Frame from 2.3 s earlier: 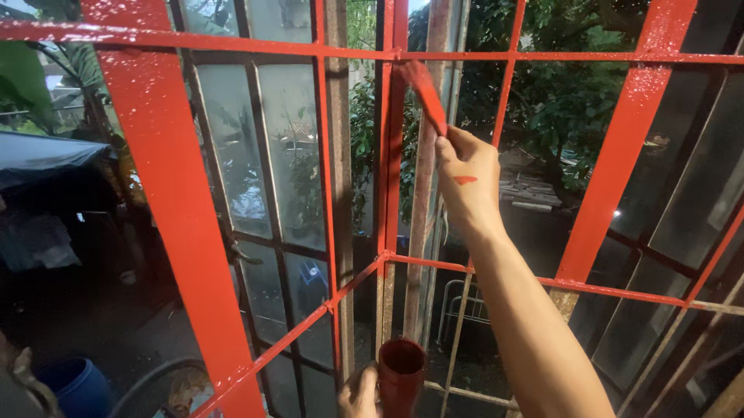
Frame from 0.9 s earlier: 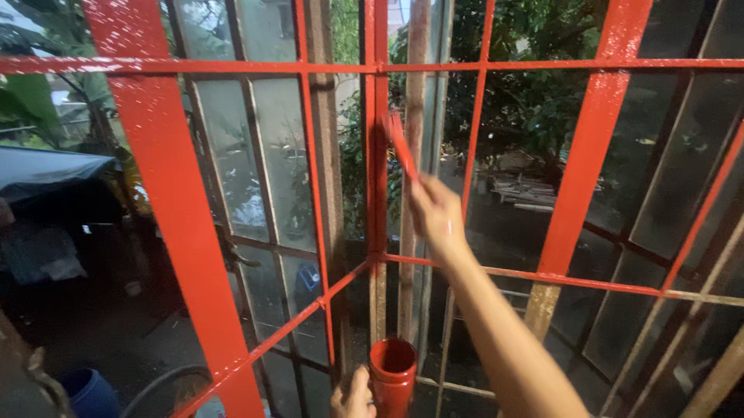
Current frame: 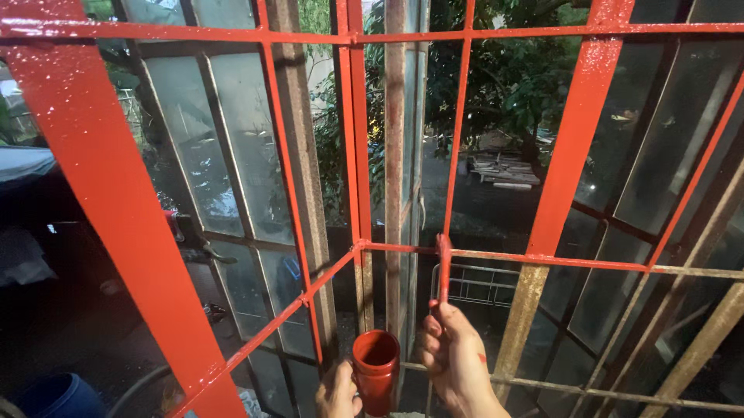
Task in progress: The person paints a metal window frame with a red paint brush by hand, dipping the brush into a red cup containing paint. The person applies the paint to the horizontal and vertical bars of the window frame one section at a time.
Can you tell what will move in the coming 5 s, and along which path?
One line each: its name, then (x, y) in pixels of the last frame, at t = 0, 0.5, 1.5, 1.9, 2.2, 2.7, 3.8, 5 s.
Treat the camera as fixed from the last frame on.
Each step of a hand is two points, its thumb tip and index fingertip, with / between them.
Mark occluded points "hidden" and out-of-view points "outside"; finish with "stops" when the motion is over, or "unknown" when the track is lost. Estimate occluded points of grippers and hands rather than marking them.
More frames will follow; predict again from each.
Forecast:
red paint brush: (444, 268) (359, 69) (507, 254) (469, 259) (432, 249) (430, 254) (540, 260) (496, 259)
red paint cup: (375, 369) (379, 376) (414, 384) (410, 378) (410, 376) (411, 371) (426, 362) (447, 369)
left hand: (345, 363)/(355, 364) (347, 361)/(355, 367) (383, 372)/(392, 378) (383, 384)/(390, 371) (386, 375)/(393, 368) (378, 360)/(385, 354) (395, 352)/(406, 353) (418, 356)/(427, 360)
right hand: (448, 309)/(437, 309) (376, 121)/(379, 80) (532, 298)/(527, 266) (489, 277)/(482, 263) (447, 266)/(448, 268) (452, 291)/(446, 267) (575, 281)/(572, 263) (523, 299)/(524, 272)

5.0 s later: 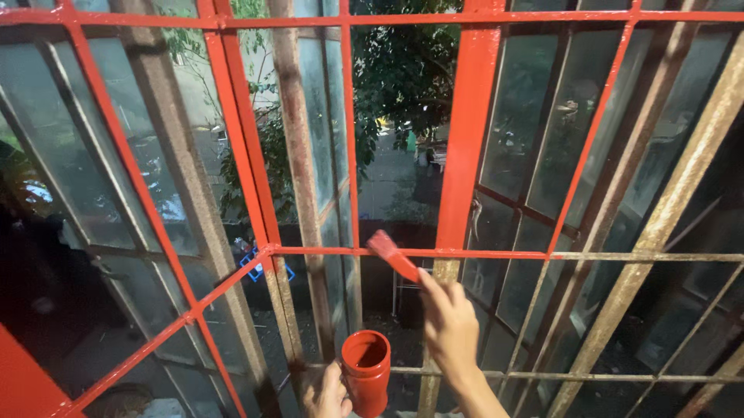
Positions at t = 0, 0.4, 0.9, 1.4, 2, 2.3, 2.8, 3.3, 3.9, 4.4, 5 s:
red paint brush: (398, 259) (539, 272) (413, 273) (327, 274) (263, 271) (303, 259) (510, 266) (526, 270) (605, 238) (623, 201) (705, 51)
red paint cup: (366, 370) (381, 374) (332, 378) (294, 391) (285, 399) (307, 391) (417, 383) (430, 371) (465, 379) (489, 351) (498, 340)
left hand: (337, 359)/(348, 363) (349, 366)/(360, 371) (298, 369)/(308, 370) (257, 390)/(266, 394) (249, 399)/(263, 395) (273, 388)/(282, 389) (384, 370)/(391, 372) (401, 354)/(407, 357) (440, 364)/(444, 361) (453, 331)/(465, 337) (460, 323)/(471, 326)
right hand: (425, 298)/(423, 271) (531, 311)/(542, 295) (413, 308)/(421, 293) (335, 310)/(338, 291) (288, 300)/(286, 278) (339, 299)/(331, 270) (521, 313)/(527, 289) (553, 317)/(555, 291) (622, 290)/(628, 273) (650, 241)/(643, 226) outside/(714, 103)

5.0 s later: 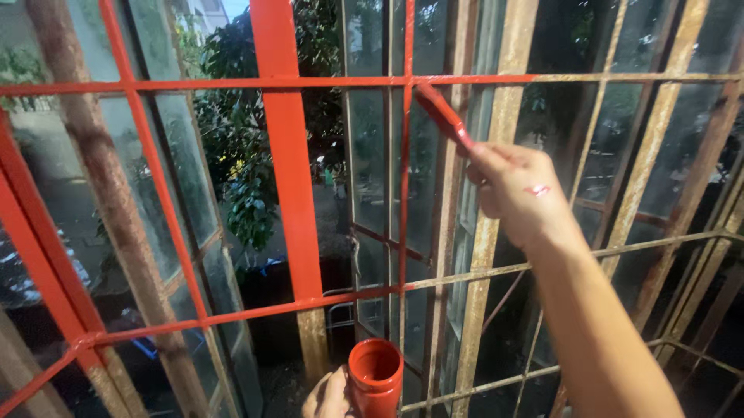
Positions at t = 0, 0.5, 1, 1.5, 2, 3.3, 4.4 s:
red paint brush: (443, 116) (480, 111) (509, 109) (562, 91) (524, 74) (517, 152) (442, 315)
red paint cup: (375, 379) (396, 375) (411, 374) (401, 374) (371, 368) (392, 378) outside
left hand: (337, 370)/(350, 370) (359, 365)/(375, 366) (376, 357)/(389, 360) (374, 351)/(387, 353) (360, 343)/(372, 344) (366, 347)/(378, 347) outside
right hand: (476, 144)/(461, 156) (509, 136)/(499, 155) (531, 130)/(515, 145) (592, 123)/(591, 114) (589, 72)/(572, 69) (542, 185)/(544, 170) (458, 348)/(460, 337)

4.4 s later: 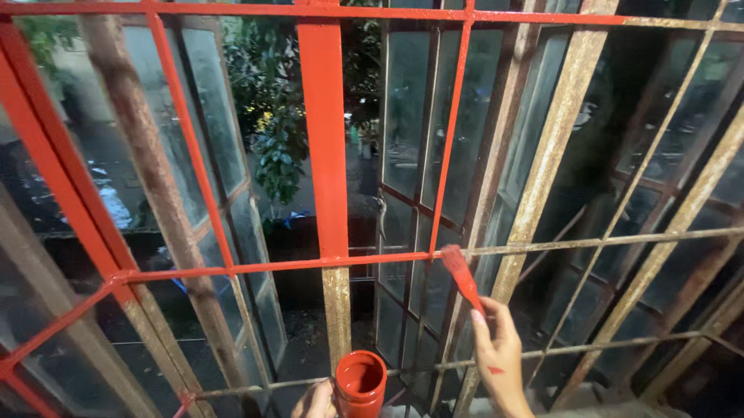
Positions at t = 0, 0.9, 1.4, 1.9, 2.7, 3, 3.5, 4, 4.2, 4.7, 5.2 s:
red paint brush: (463, 279) (455, 263) (464, 287) (522, 248) (548, 253) (553, 231) (571, 232) (556, 237) (568, 235) (481, 272) (464, 273)
red paint cup: (360, 384) (395, 380) (413, 343) (435, 331) (450, 336) (446, 335) (446, 333) (449, 337) (443, 336) (404, 348) (366, 355)
left hand: (335, 388)/(342, 384) (364, 361)/(372, 370) (384, 327)/(392, 333) (408, 313)/(413, 323) (421, 316)/(423, 329) (418, 318)/(420, 330) (419, 315)/(422, 327) (422, 319)/(423, 330) (415, 318)/(418, 326) (376, 329)/(381, 339) (336, 340)/(345, 343)
right hand: (476, 314)/(479, 302) (481, 319)/(481, 287) (481, 336)/(490, 308) (552, 284)/(559, 280) (586, 291)/(580, 266) (602, 251)/(593, 228) (627, 247)/(617, 221) (621, 260)/(606, 229) (625, 270)/(624, 244) (497, 310)/(504, 298) (463, 307)/(469, 299)

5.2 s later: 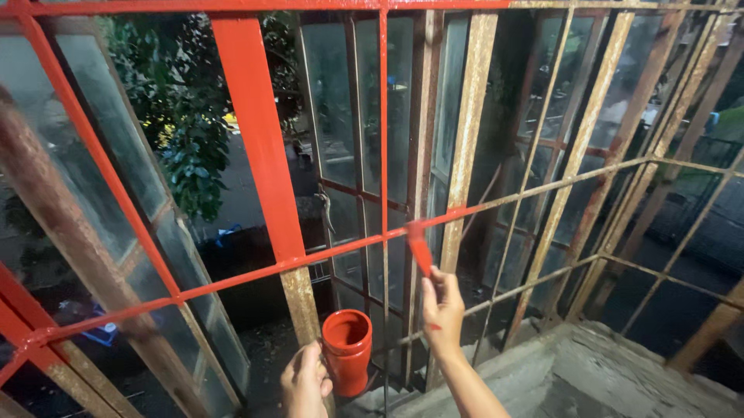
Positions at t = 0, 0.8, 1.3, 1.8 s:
red paint brush: (421, 251) (434, 242) (454, 225) (479, 206)
red paint cup: (348, 351) (337, 376) (366, 344) (374, 346)
left hand: (315, 344)/(325, 346) (302, 370)/(315, 369) (332, 340)/(342, 342) (343, 342)/(352, 342)
right hand: (427, 281)/(430, 273) (444, 275)/(446, 266) (464, 257)/(466, 252) (526, 213)/(510, 196)

